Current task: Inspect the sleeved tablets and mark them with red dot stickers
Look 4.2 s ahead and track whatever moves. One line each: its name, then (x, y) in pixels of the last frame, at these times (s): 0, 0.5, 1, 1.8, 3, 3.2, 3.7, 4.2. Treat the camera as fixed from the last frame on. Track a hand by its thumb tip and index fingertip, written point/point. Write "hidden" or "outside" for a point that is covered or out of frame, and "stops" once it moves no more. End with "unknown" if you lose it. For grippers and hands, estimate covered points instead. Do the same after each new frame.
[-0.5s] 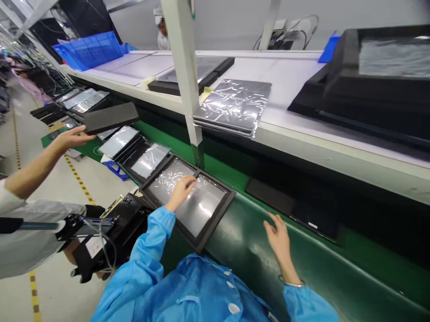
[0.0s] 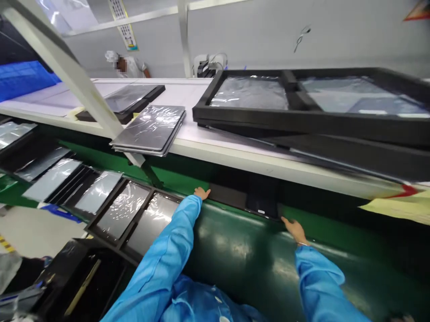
dark blue tablet in clear sleeve: (262, 197) (270, 203) (265, 255) (272, 260) outside outside outside outside
black foam sheet: (241, 193) (245, 197) (238, 247) (237, 246) (239, 261) stops
left hand: (210, 190)/(206, 187) (213, 196)/(209, 195) (200, 262)/(196, 243) (203, 247)/(199, 244) (281, 302)/(304, 276) (277, 295)/(276, 250) (250, 287)/(234, 246) (246, 292)/(242, 255)
right hand: (283, 213)/(288, 213) (285, 217)/(287, 223) (257, 272)/(275, 265) (249, 262)/(264, 241) outside outside outside outside

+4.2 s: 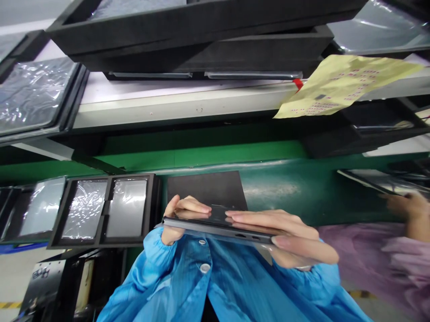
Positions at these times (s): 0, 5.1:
dark blue tablet in clear sleeve: (225, 229) (213, 233)
left hand: (189, 222)/(174, 196) (196, 249)/(193, 266)
right hand: (253, 232)/(237, 220) (237, 246)/(224, 234)

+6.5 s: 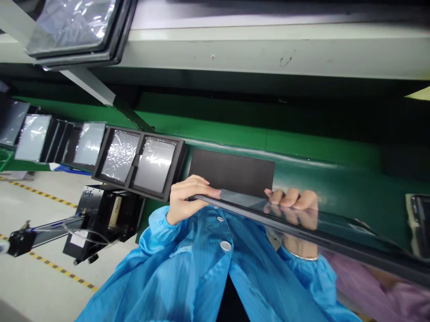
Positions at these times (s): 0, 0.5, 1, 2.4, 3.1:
dark blue tablet in clear sleeve: (296, 228) (287, 233) (281, 231) (272, 194) (250, 183)
left hand: (216, 203)/(220, 196) (224, 230)/(222, 223) (205, 175)/(202, 166) (240, 191)/(207, 130) (216, 165)/(207, 150)

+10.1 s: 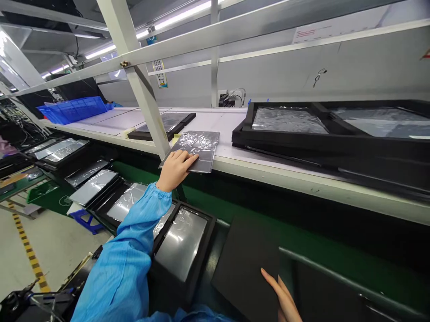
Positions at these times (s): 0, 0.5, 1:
black foam sheet: (247, 266) (237, 251) (267, 305)
gray tablet in clear sleeve: (193, 149) (174, 176) (229, 256)
left hand: (189, 162)/(197, 155) (176, 191)/(196, 180) (230, 287)/(237, 289)
right hand: (263, 271)/(265, 264) (260, 249)/(252, 240) (277, 258)/(243, 245)

